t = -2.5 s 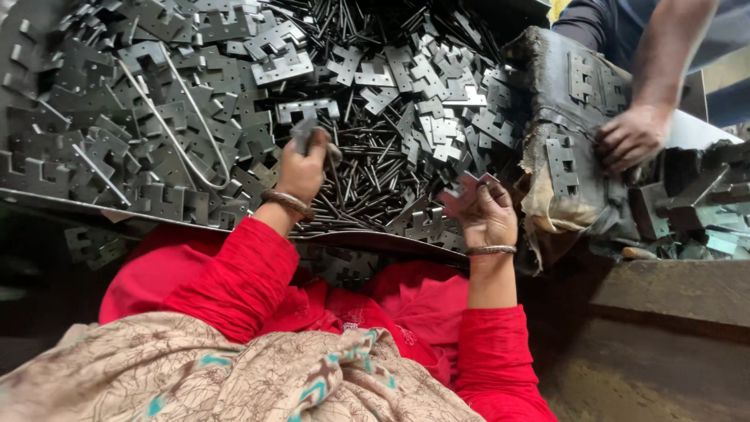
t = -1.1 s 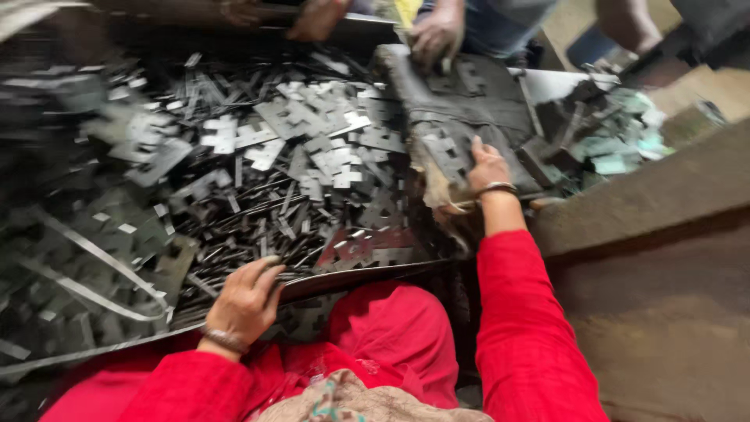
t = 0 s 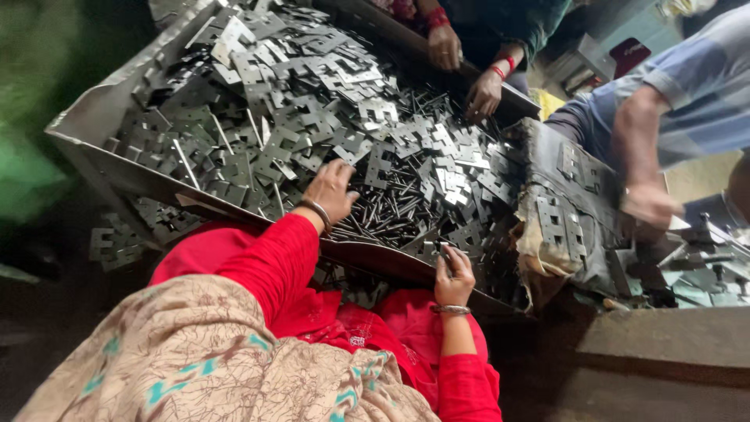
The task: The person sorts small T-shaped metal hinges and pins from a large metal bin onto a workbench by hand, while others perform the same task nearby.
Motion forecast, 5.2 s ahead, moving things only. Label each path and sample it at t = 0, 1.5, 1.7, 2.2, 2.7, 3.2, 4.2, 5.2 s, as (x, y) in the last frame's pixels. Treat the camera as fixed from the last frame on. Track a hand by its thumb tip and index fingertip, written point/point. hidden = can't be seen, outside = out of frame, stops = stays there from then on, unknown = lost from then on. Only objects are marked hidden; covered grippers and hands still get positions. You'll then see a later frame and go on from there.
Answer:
notched steel hinge leaf: (443, 250) (452, 204) (437, 225) (457, 248) (439, 230) (478, 208) (594, 238) (594, 238)
notched steel hinge leaf: hidden (334, 173) (339, 151) (364, 219) (378, 218) (472, 210) (587, 235) (587, 235)
notched steel hinge leaf: hidden hidden hidden hidden hidden hidden (357, 159) (322, 191)
notched steel hinge leaf: hidden hidden hidden hidden hidden hidden (462, 207) (435, 228)
left hand: (357, 197)/(352, 171) (324, 162)/(325, 149) (329, 178)/(330, 146) (344, 217)/(347, 216) (368, 199)/(383, 202) (398, 218)/(401, 197) (370, 161)/(375, 164) (334, 172)/(339, 167)
right hand: (441, 257)/(446, 246) (461, 217)/(460, 210) (448, 234)/(446, 229) (470, 259)/(468, 250) (425, 248)/(433, 224) (475, 236)/(481, 215) (451, 221)/(460, 213) (451, 225)/(454, 213)

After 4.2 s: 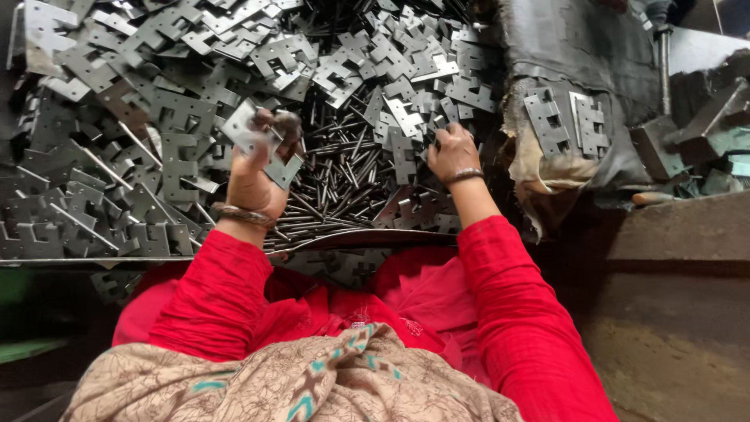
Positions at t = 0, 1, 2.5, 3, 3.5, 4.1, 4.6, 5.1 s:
notched steel hinge leaf: (261, 143) (257, 184) (316, 151) (358, 183) (304, 180) (444, 136) (595, 100) (581, 125)
notched steel hinge leaf: (437, 129) (404, 173) hidden hidden hidden hidden hidden hidden
notched steel hinge leaf: hidden hidden (396, 142) (410, 145) (406, 149) (450, 136) (598, 102) (591, 124)
left hand: (276, 140)/(290, 137) (260, 157)/(264, 149) (324, 151)/(319, 151) (346, 177)/(352, 174) (310, 150)/(320, 150) (291, 182)/(272, 141) (232, 156)/(233, 155) (280, 175)/(275, 138)
right hand: (429, 150)/(438, 137) (419, 165)/(422, 145) (385, 163)/(404, 135) (421, 163)/(412, 136) (418, 168)/(422, 140) (468, 148)/(454, 124) (593, 124)/(606, 91) (436, 152)/(446, 138)

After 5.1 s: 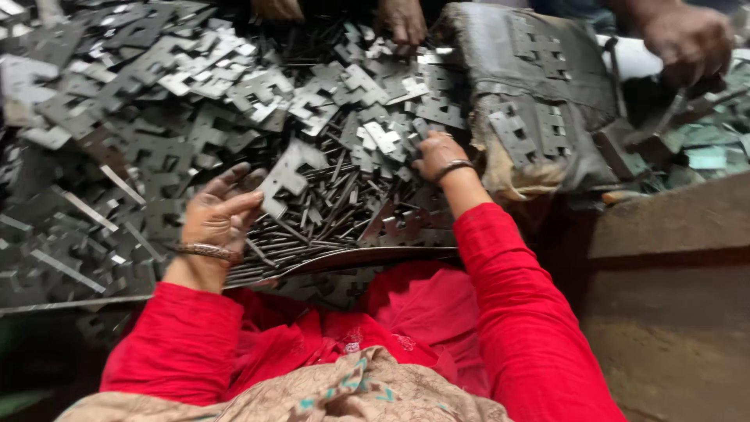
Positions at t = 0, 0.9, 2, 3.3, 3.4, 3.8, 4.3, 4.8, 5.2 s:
notched steel hinge leaf: (289, 176) (319, 197) (371, 193) hidden hidden hidden hidden hidden hidden
notched steel hinge leaf: (422, 131) (418, 184) (377, 192) hidden hidden hidden hidden hidden hidden
notched steel hinge leaf: hidden hidden hidden (215, 166) (249, 151) (307, 168) (278, 208) (362, 201) (455, 162)
notched steel hinge leaf: hidden hidden hidden hidden (442, 137) (407, 174) (394, 179) (375, 197) (465, 162)
left hand: (263, 199)/(256, 163) (309, 187)/(314, 181) (321, 203)/(316, 184) (248, 168)/(232, 126) (274, 166)/(273, 146) (305, 193)/(300, 183) (283, 180)/(289, 177) (343, 193)/(356, 185) (184, 189)/(167, 165)
right hand: (415, 165)/(424, 151) (448, 171)/(440, 169) (391, 194)/(384, 165) (450, 144)/(446, 131) (444, 147)/(443, 136) (414, 175)/(412, 160) (393, 200)/(386, 173) (382, 206)/(378, 172) (465, 184)/(474, 150)

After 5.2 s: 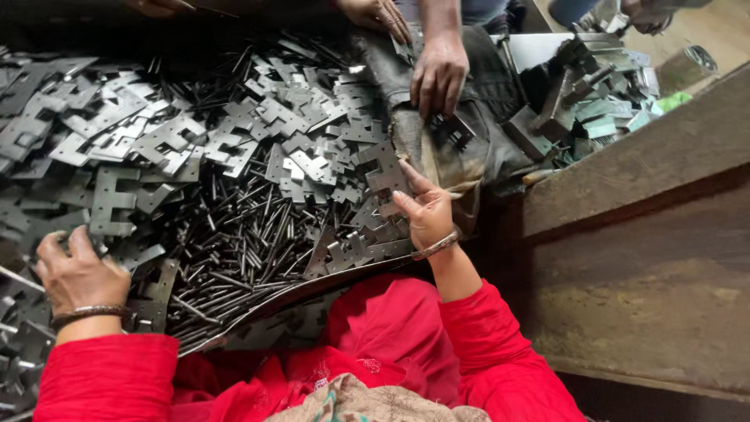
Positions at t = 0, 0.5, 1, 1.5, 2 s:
notched steel hinge leaf: (380, 177) (459, 96) (464, 120) (464, 120) hidden
notched steel hinge leaf: (389, 175) (462, 97) (474, 118) (474, 118) hidden
notched steel hinge leaf: hidden (58, 258) (76, 272) (132, 264) (251, 267)
left hand: (107, 258)/(82, 237) (58, 286)/(54, 279) (43, 303)/(27, 296) (161, 281)/(125, 232) (241, 270)/(252, 255)
right hand: (394, 195)/(395, 162) (465, 115)/(463, 77) (377, 156)/(397, 125) (371, 241)/(364, 212) (374, 246)/(370, 222)

